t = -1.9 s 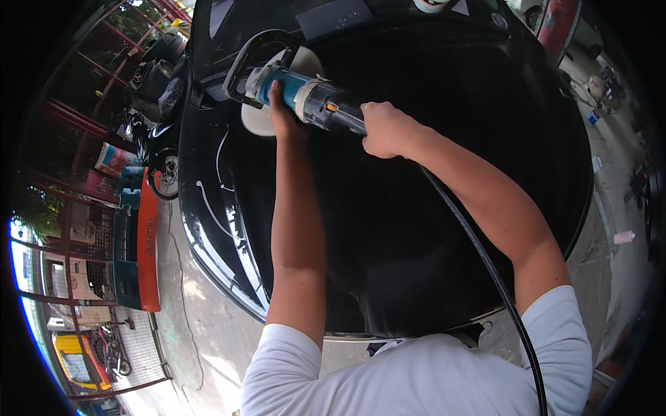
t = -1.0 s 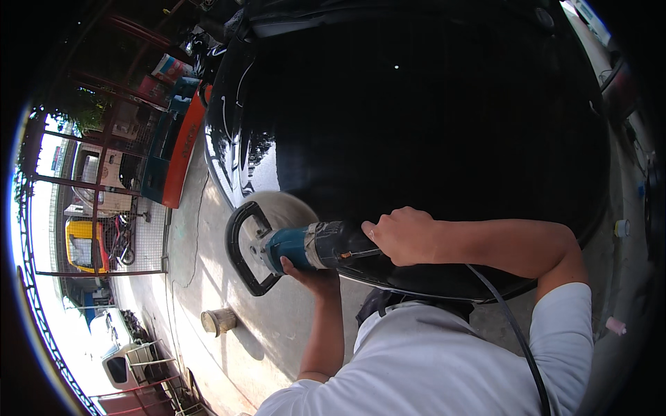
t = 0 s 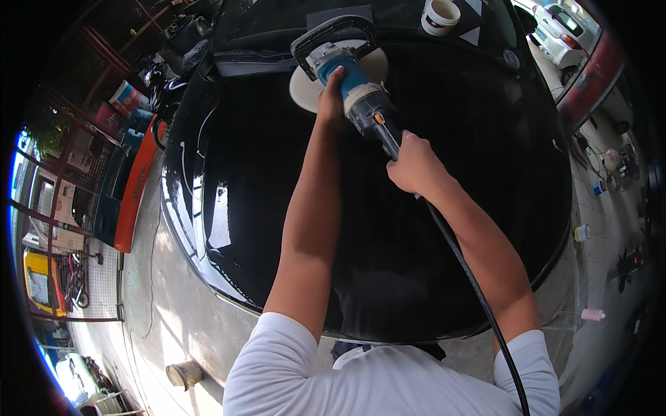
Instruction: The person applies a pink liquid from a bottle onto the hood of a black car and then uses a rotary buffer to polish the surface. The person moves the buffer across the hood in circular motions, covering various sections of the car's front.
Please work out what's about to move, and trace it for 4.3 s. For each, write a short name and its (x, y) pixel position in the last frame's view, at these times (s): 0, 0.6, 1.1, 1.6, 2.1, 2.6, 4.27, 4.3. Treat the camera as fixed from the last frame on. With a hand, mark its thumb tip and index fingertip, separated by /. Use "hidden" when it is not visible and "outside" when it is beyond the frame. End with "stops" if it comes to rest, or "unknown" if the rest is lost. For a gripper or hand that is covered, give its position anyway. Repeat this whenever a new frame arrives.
teal rotary buffer with white pad: (352, 83) (322, 296) (312, 304) (245, 182) (246, 247) (228, 255) (258, 130) (271, 119)
left hand: (340, 71)/(354, 76) (302, 304)/(312, 272) (292, 317)/(300, 280) (226, 184)/(244, 163) (225, 256)/(239, 228) (211, 266)/(228, 233) (233, 137)/(248, 124) (249, 120)/(265, 109)
right hand: (399, 166)/(407, 152) (433, 298)/(413, 279) (425, 300)/(406, 285) (334, 230)/(332, 207) (350, 268)/(337, 247) (327, 283)/(308, 250) (320, 208)/(323, 176) (327, 200)/(334, 168)

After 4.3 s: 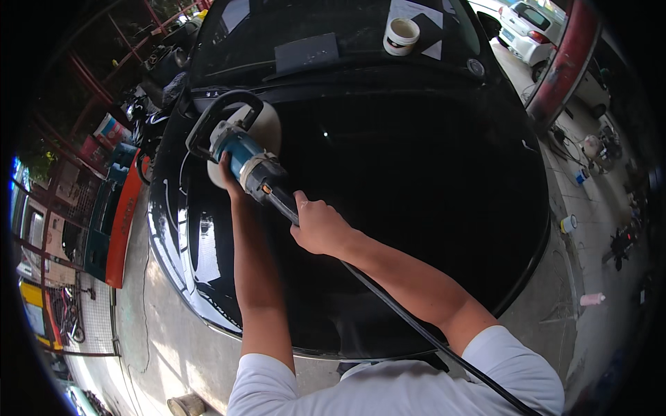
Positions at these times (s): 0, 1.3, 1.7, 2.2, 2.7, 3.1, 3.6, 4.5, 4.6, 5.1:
teal rotary buffer with white pad: (243, 156) (313, 187) (245, 253) (291, 245) (446, 202) (503, 223) (358, 263) (383, 343) (419, 340) (426, 390)
left hand: (224, 158)/(239, 146) (286, 184)/(311, 174) (223, 261)/(247, 236) (269, 248)/(284, 226) (434, 191)/(426, 182) (500, 210)/(482, 200) (311, 229)/(291, 208) (355, 299)/(352, 279) (413, 295)/(405, 278) (455, 378)/(459, 352)
right hand: (301, 230)/(305, 199) (361, 292)/(372, 252) (329, 318)/(305, 281) (368, 318)/(342, 295) (462, 299)/(475, 264) (489, 316)/(514, 282) (358, 349)/(372, 324) (400, 406)/(406, 391) (419, 405)/(434, 388) outside

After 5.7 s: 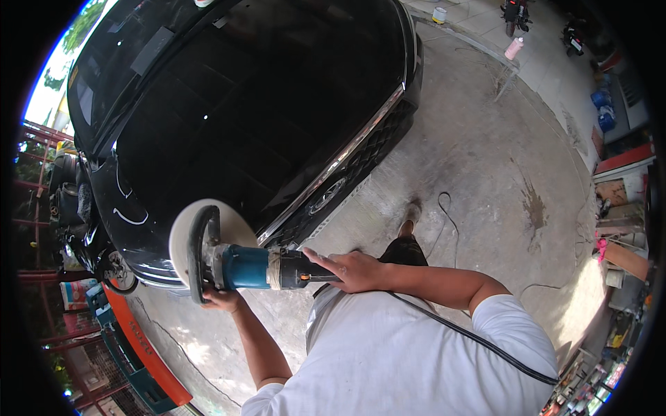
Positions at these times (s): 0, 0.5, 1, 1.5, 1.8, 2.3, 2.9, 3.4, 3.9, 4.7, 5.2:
teal rotary buffer with white pad: (247, 266) (393, 163) (438, 92) outside outside outside outside outside outside outside outside
left hand: (201, 290)/(194, 268) (376, 151)/(366, 157) (426, 71)/(419, 69) outside outside (407, 3)/(406, 5) outside outside outside outside outside
right hand: (336, 285)/(308, 251) (444, 208)/(439, 189) (485, 128)/(476, 116) (470, 15)/(461, 7) outside outside outside outside outside outside outside

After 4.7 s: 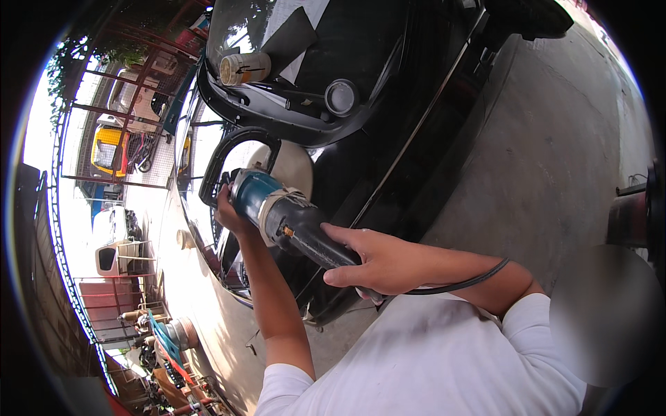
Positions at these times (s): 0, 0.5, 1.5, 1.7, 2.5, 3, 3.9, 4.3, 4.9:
teal rotary buffer with white pad: (260, 198) (245, 223) (263, 217) (277, 190) (289, 186) (232, 274) (256, 231) (231, 280) (229, 269)
left hand: (224, 187)/(231, 186) (206, 213)/(218, 210) (219, 210)/(232, 203) (235, 182)/(249, 176) (259, 160)/(262, 157) (217, 260)/(217, 257) (238, 191)/(245, 187) (216, 260)/(218, 257) (218, 253)/(213, 250)
right hand: (325, 280)/(323, 233) (307, 279)/(300, 242) (321, 308)/(321, 256) (330, 307)/(334, 241) (357, 304)/(351, 238) (274, 333)/(271, 293) (300, 339)/(306, 284) (272, 343)/(271, 304) (274, 324)/(273, 289)

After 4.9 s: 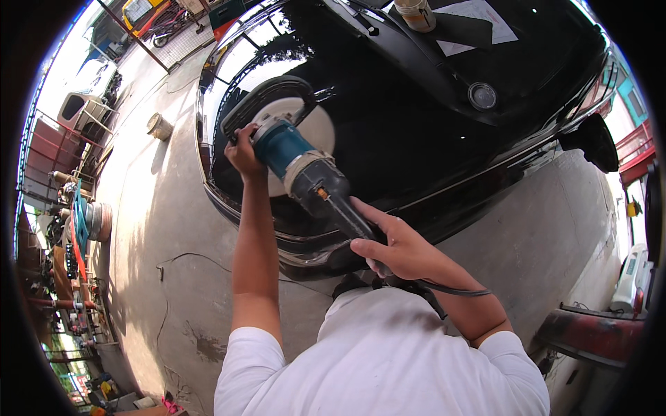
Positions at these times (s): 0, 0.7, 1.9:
teal rotary buffer with white pad: (287, 152) (449, 143) (419, 185)
left hand: (258, 131)/(254, 125) (414, 84)/(415, 86) (370, 130)/(372, 123)
right hand: (353, 246)/(352, 204) (484, 274)/(481, 225) (438, 335)/(435, 273)

